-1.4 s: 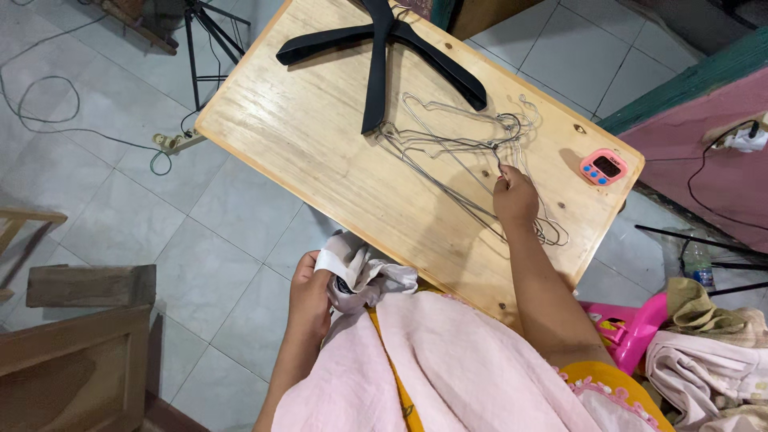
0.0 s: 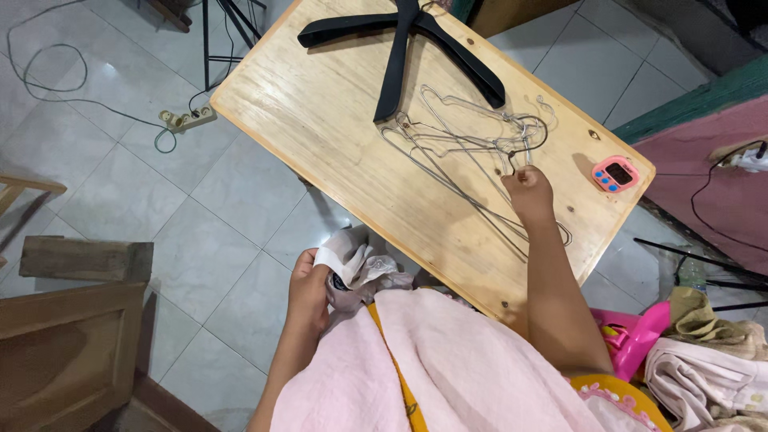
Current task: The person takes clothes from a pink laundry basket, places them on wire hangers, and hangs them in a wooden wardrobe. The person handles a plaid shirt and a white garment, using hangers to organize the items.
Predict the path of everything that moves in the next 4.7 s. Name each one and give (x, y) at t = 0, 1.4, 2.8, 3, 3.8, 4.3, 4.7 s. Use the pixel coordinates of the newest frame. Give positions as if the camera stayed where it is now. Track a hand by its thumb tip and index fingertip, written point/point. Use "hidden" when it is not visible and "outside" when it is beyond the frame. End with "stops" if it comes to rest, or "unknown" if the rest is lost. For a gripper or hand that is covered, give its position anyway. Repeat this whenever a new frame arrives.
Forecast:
pale pink shirt with black label: (360, 270) (250, 366) (250, 391) (244, 398) (248, 355) (277, 329) (279, 310)
dark wire hanger: (494, 174) (289, 331) (258, 382) (270, 387) (255, 350) (253, 317) (254, 304)
left hand: (330, 259)/(331, 253) (203, 313)/(219, 301) (230, 357)/(226, 336) (203, 381)/(207, 351) (179, 375)/(164, 385) (182, 366)/(170, 377) (166, 375)/(155, 387)
right hand: (504, 176)/(509, 178) (358, 378)/(365, 374) (257, 401)/(292, 406) (257, 392)/(286, 390) (338, 330)/(365, 330) (280, 370)/(285, 356) (319, 336)/(317, 330)

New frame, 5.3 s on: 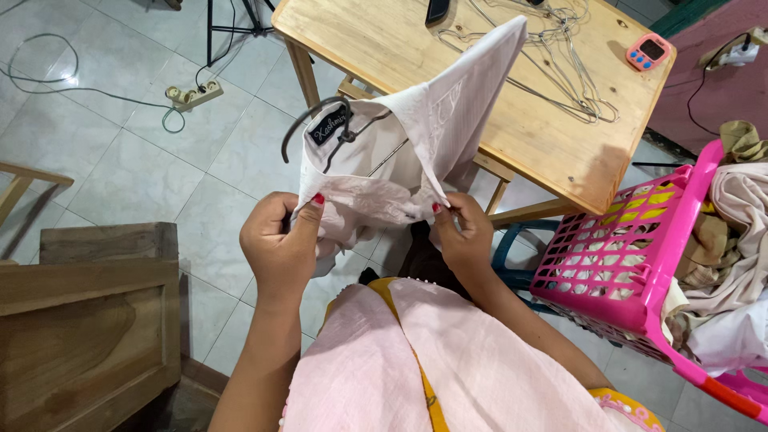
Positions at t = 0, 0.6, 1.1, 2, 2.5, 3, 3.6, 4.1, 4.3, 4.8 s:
pale pink shirt with black label: (402, 150) (379, 140) (408, 132) (434, 148) (428, 145) (423, 132) (425, 139) (435, 154) (421, 159) (409, 205)
dark wire hanger: (366, 144) (352, 141) (388, 147) (422, 167) (404, 155) (397, 147) (408, 165) (427, 189) (405, 172) (402, 170)
left hand: (317, 197)/(312, 217) (317, 205)/(315, 223) (342, 215)/(340, 227) (367, 226)/(365, 238) (354, 220)/(352, 234) (353, 219)/(355, 233) (363, 234)/(366, 245) (375, 248)/(374, 262) (359, 234)/(362, 246) (376, 244)/(357, 202)
right hand: (435, 207)/(436, 199) (431, 211)/(428, 203) (417, 207)/(415, 195) (426, 193)/(429, 183) (440, 187)/(440, 180) (429, 189)/(426, 182) (414, 189)/(415, 181) (420, 193)/(423, 186) (423, 201)/(424, 197) (435, 235)/(429, 226)

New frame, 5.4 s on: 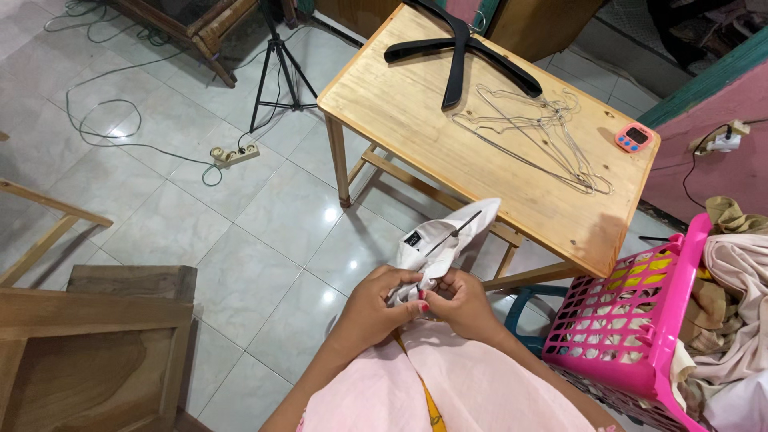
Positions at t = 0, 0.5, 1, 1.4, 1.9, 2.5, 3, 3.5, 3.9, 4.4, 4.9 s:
pale pink shirt with black label: (434, 246) (425, 258) (414, 258) (416, 258) (420, 262) (425, 262) (426, 266) (426, 267) (426, 265) stops
dark wire hanger: (434, 246) (422, 271) (414, 266) (413, 266) (419, 271) (423, 268) (425, 272) (424, 275) (426, 271) (426, 253) (435, 232)
left hand: (420, 307)/(418, 278) (408, 303)/(408, 291) (399, 298)/(395, 293) (392, 302)/(397, 294) (397, 301)/(396, 294) (400, 304)/(398, 300) (403, 306)/(401, 304) (403, 308)/(402, 306) (405, 303)/(404, 302) (413, 289)/(412, 296) (403, 281)/(411, 284)
right hand: (425, 293)/(421, 283) (420, 295)/(415, 289) (414, 294)/(414, 288) (420, 298)/(410, 293) (409, 303)/(414, 298) (415, 298)/(411, 297) (417, 305)/(414, 304) (419, 306)/(417, 305) (417, 305)/(418, 303) (418, 297)/(422, 290) (419, 291)/(422, 284)

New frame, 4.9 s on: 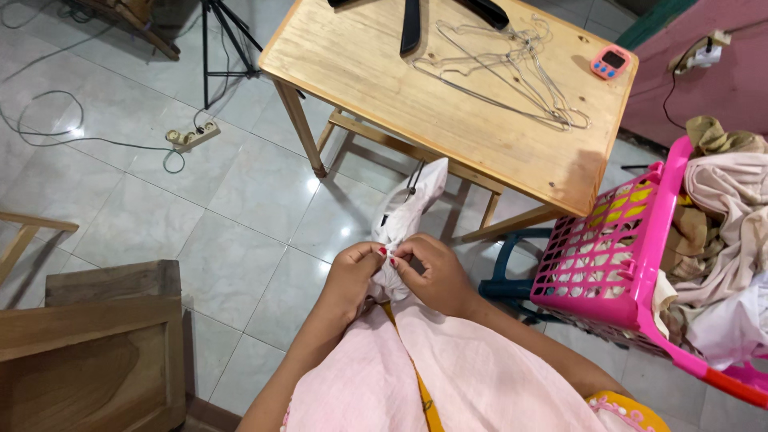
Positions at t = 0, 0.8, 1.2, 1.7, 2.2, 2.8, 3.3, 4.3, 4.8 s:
pale pink shirt with black label: (402, 228) (399, 216) (397, 220) (405, 214) (417, 212) (442, 207) (456, 204) (450, 222) (358, 280)
dark wire hanger: (406, 198) (400, 196) (399, 203) (408, 214) (419, 201) (448, 198) (463, 194) (449, 196) (346, 256)
left hand: (382, 253)/(390, 255) (384, 248)/(393, 252) (390, 255)/(395, 256) (390, 254)/(393, 254) (394, 247)/(396, 251) (417, 255)/(423, 248) (437, 251)/(442, 244) (421, 263)/(428, 260) (340, 313)/(324, 302)
right hand: (395, 263)/(398, 256) (398, 262)/(399, 251) (397, 264)/(397, 253) (404, 259)/(406, 249) (409, 263)/(412, 249) (436, 260)/(437, 245) (454, 250)/(457, 239) (445, 267)/(448, 254) (395, 228)/(394, 198)

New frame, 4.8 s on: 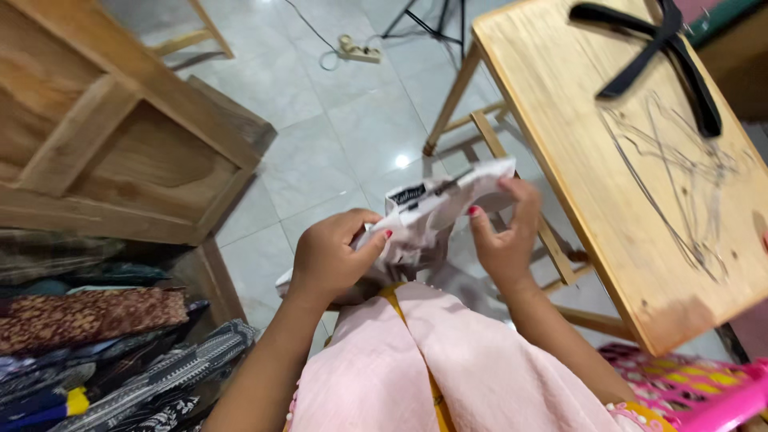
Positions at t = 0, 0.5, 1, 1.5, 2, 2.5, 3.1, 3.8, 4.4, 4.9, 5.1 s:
pale pink shirt with black label: (414, 228) (290, 260) (272, 361) outside outside outside outside outside hidden hidden hidden
dark wire hanger: (420, 202) (280, 244) (250, 362) outside outside outside hidden hidden hidden hidden hidden
left hand: (383, 240)/(377, 223) (218, 289)/(206, 283) outside outside outside outside outside outside outside outside/(312, 395) outside/(320, 401)
right hand: (473, 212)/(494, 186) (370, 216)/(379, 210) (315, 298)/(319, 294) outside outside outside outside outside outside outside outside

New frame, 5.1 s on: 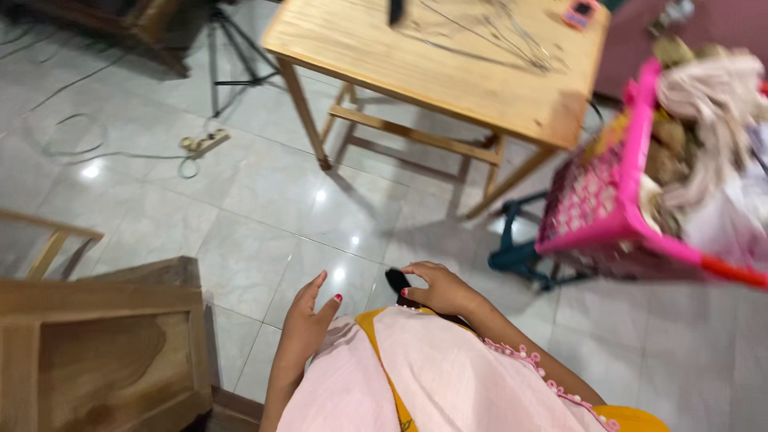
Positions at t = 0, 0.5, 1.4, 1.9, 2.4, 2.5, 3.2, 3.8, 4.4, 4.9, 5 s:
white garment: (726, 222) (726, 222) outside outside outside outside outside outside (427, 75) (376, 93) (378, 71)
left hand: (337, 300)/(324, 274) (359, 304)/(352, 279) (540, 238)/(539, 224) (699, 198)/(721, 169) outside outside outside (624, 97)/(653, 56) (383, 157)/(368, 126) (302, 80)/(306, 79) (327, 87)/(332, 75)
right hand: (406, 296)/(403, 272) (498, 287)/(507, 266) (716, 232)/(718, 227) outside outside outside outside (725, 85)/(645, 66) (418, 116)/(400, 105) (433, 165)/(428, 135) (435, 152)/(437, 118)

